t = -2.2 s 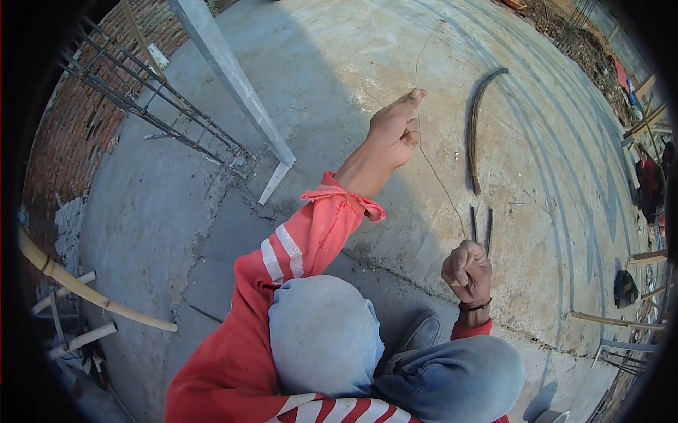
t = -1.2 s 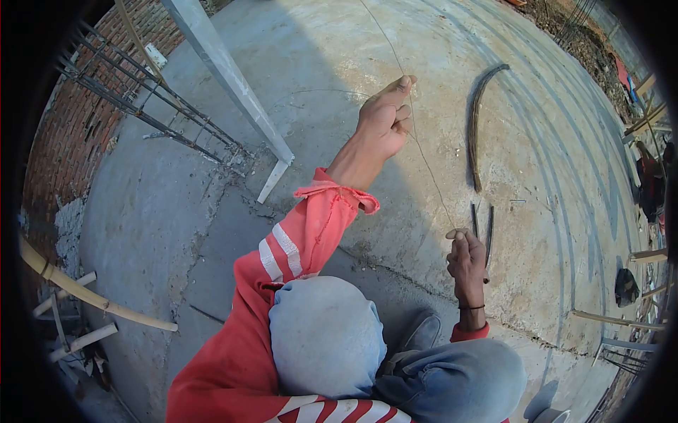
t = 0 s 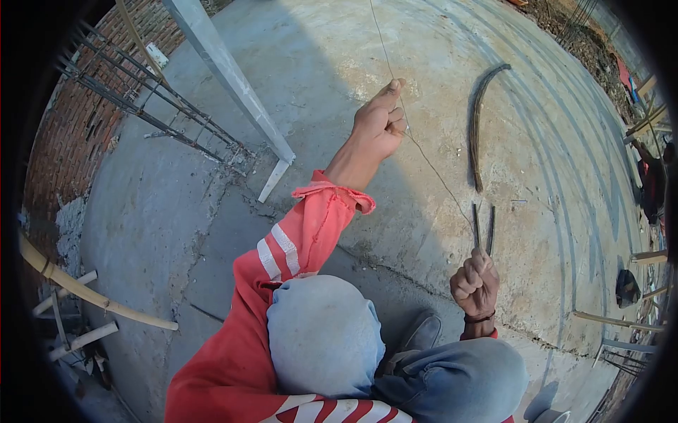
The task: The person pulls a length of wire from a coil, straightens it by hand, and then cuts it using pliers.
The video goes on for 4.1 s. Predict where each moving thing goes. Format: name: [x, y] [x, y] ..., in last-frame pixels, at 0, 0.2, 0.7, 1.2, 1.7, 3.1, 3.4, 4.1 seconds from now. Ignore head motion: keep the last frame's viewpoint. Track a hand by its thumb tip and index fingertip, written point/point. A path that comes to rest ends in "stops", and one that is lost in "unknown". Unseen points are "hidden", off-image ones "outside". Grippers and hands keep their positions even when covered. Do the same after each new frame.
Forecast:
left hand: [396, 78]/[402, 79] [399, 74]/[405, 74] [404, 80]/[410, 81] [400, 83]/[404, 83] [415, 95]/[420, 97] [413, 94]/[417, 95] [397, 88]/[404, 88] [389, 79]/[399, 77]
right hand: [484, 258]/[479, 266] [490, 238]/[485, 237] [460, 277]/[453, 288] [443, 255]/[448, 250] [455, 239]/[457, 238] [437, 247]/[435, 252] [469, 264]/[457, 280] [475, 258]/[472, 275]

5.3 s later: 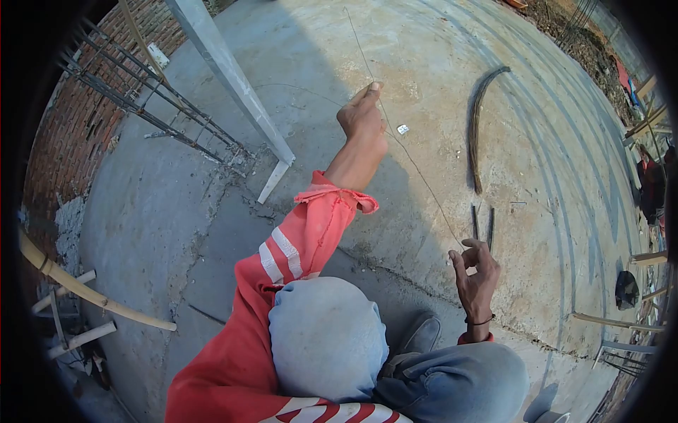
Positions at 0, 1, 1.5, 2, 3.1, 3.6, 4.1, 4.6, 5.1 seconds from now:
thin metal tie wire: [412, 161] [413, 163] [417, 168] [416, 169] [417, 170] [425, 171] [436, 169] [441, 168] [412, 177]
left hand: [377, 81]/[381, 81] [400, 95]/[402, 97] [416, 98]/[418, 99] [411, 99]/[414, 100] [404, 98]/[408, 98] [405, 95]/[410, 96] [399, 90]/[404, 91] [391, 92]/[397, 93] [372, 89]/[377, 88]
right hand: [457, 252]/[466, 243] [436, 249]/[435, 253] [427, 259]/[428, 265] [441, 250]/[438, 260] [452, 255]/[447, 267] [474, 255]/[462, 260] [494, 253]/[484, 264] [522, 272]/[510, 284] [490, 291]/[485, 307]

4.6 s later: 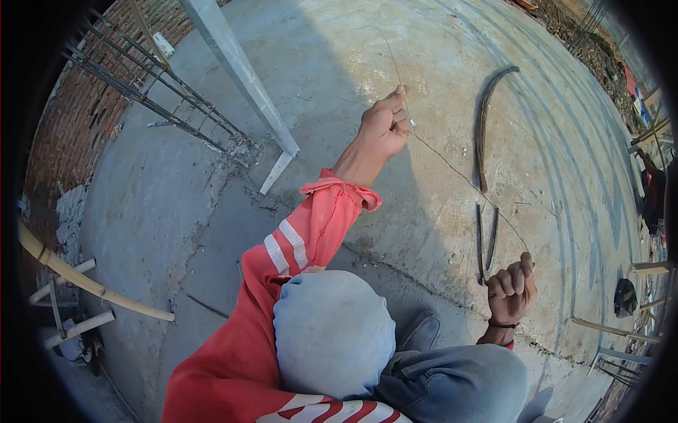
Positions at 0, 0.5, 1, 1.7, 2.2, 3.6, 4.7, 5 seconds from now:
thin metal tie wire: [449, 165] [420, 172] [411, 172] [401, 174] [419, 173] [417, 179] [430, 172] [442, 176]
left hand: [400, 86]/[407, 86] [381, 81]/[386, 81] [384, 77]/[389, 77] [362, 69]/[370, 67] [388, 79]/[394, 79] [397, 82]/[402, 80] [405, 76]/[410, 76] [397, 82]/[402, 81]
right hand: [526, 275]/[514, 286] [494, 292]/[488, 308] [453, 268]/[453, 272] [431, 290]/[423, 298] [459, 270]/[454, 269] [450, 279]/[446, 276] [463, 258]/[457, 262] [508, 286]/[495, 304]

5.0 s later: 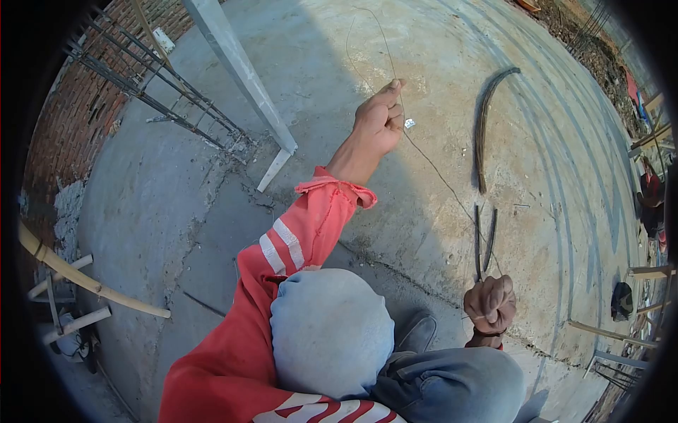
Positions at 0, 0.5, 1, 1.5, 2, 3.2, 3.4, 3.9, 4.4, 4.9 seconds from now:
thin metal tie wire: [441, 177] [432, 180] [403, 183] [400, 187] [405, 188] [404, 188] [419, 189] [396, 199] [398, 197] [426, 189]
left hand: [396, 80]/[402, 80] [389, 83]/[395, 83] [382, 80]/[387, 80] [385, 82]/[391, 81] [379, 83]/[385, 83] [375, 79]/[379, 79] [359, 82]/[364, 82] [359, 81]/[364, 80] [366, 83]/[372, 83] [378, 84]/[382, 83]
right hand: [506, 289]/[492, 307] [487, 300]/[469, 310] [441, 283]/[442, 291] [422, 293]/[421, 304] [431, 286]/[431, 292] [436, 295]/[434, 298] [497, 313]/[484, 330] [427, 326]/[429, 337] [430, 318]/[432, 326] [467, 292]/[462, 300]

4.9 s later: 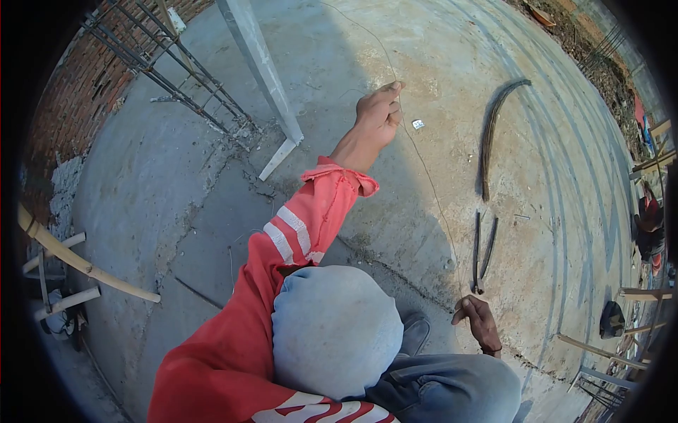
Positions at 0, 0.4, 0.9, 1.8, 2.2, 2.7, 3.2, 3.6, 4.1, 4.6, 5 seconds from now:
thin metal tie wire: [434, 191] [439, 184] [433, 187] [446, 188] [406, 206] [403, 207] [432, 200] [434, 192] [420, 199] [413, 204] [418, 199]
left hand: [396, 81]/[400, 81] [401, 87]/[403, 87] [406, 88]/[410, 89] [379, 87]/[384, 87] [378, 89]/[382, 89] [375, 85]/[379, 84] [402, 95]/[405, 96] [394, 85]/[397, 87] [370, 76]/[373, 78] [376, 76]/[381, 77] [386, 80]/[391, 83]
right hand: [465, 298]/[459, 306] [476, 263]/[473, 267] [472, 271]/[465, 279] [500, 291]/[485, 308] [438, 329]/[436, 339] [431, 329]/[431, 337] [455, 300]/[456, 294] [456, 273]/[453, 267] [460, 314]/[448, 318] [436, 317]/[427, 323] [445, 311]/[443, 311]

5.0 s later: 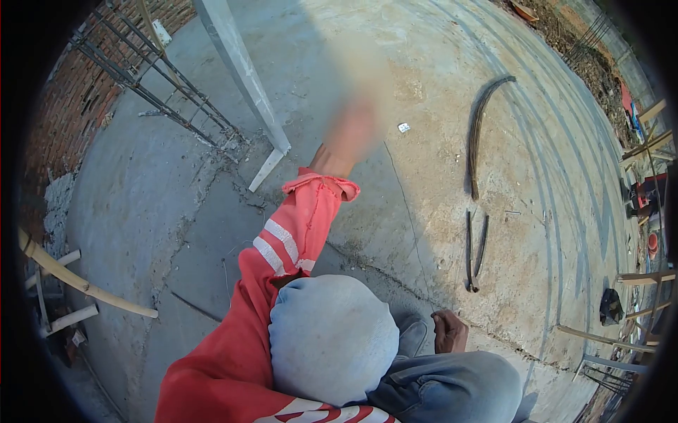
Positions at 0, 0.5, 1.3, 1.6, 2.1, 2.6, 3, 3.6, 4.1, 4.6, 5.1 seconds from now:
thin metal tie wire: [407, 203] [390, 215] [426, 203] [393, 219] [420, 188] [414, 195] [428, 190] [421, 194] [414, 207] [413, 205] [400, 207]
left hand: [369, 86]/[374, 89] [354, 76]/[360, 78] [327, 77]/[332, 78] [344, 76]/[349, 78] [357, 76]/[363, 78] [353, 76]/[358, 79] [349, 81]/[354, 83] [345, 85]/[349, 86] [357, 89]/[362, 92] [350, 88]/[353, 88] [336, 78]/[341, 76]
right hand: [440, 311]/[438, 311] [429, 307]/[428, 309] [496, 297]/[487, 307] [445, 320]/[443, 321] [472, 292]/[469, 295] [476, 303]/[469, 308] [513, 308]/[505, 320] [509, 307]/[502, 315] [462, 325]/[455, 334] [475, 314]/[471, 314] [450, 330]/[445, 337]

